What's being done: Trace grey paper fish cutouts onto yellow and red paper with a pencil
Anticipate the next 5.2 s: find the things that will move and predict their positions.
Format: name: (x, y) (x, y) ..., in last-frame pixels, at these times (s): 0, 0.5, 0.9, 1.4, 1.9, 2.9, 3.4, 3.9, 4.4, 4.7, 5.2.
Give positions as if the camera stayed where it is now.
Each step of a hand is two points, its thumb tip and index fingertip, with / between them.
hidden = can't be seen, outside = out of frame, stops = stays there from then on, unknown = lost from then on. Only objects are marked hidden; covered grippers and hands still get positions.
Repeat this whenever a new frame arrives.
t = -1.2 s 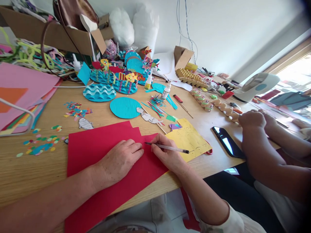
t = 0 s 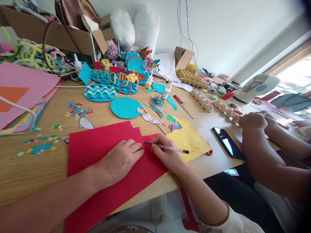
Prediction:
clear pen with black tip: (167, 148) (167, 147) (168, 148) (168, 148) (168, 148) (167, 147) (168, 148) (167, 147) (177, 146) (200, 165) (196, 227)
left hand: (137, 154)/(142, 154) (137, 153)/(142, 154) (137, 154)/(142, 154) (137, 154)/(142, 154) (137, 154)/(142, 154) (138, 154)/(142, 154) (137, 154)/(143, 154) (138, 154)/(142, 154) (138, 155)/(143, 154) (134, 153)/(143, 153) (113, 166)/(117, 168)
right hand: (154, 146)/(154, 148) (154, 145)/(154, 148) (154, 146)/(154, 148) (154, 145)/(154, 148) (154, 145)/(154, 147) (153, 146)/(153, 148) (153, 145)/(153, 147) (153, 145)/(153, 147) (159, 141)/(159, 143) (176, 149)/(174, 146) (172, 201)/(168, 200)

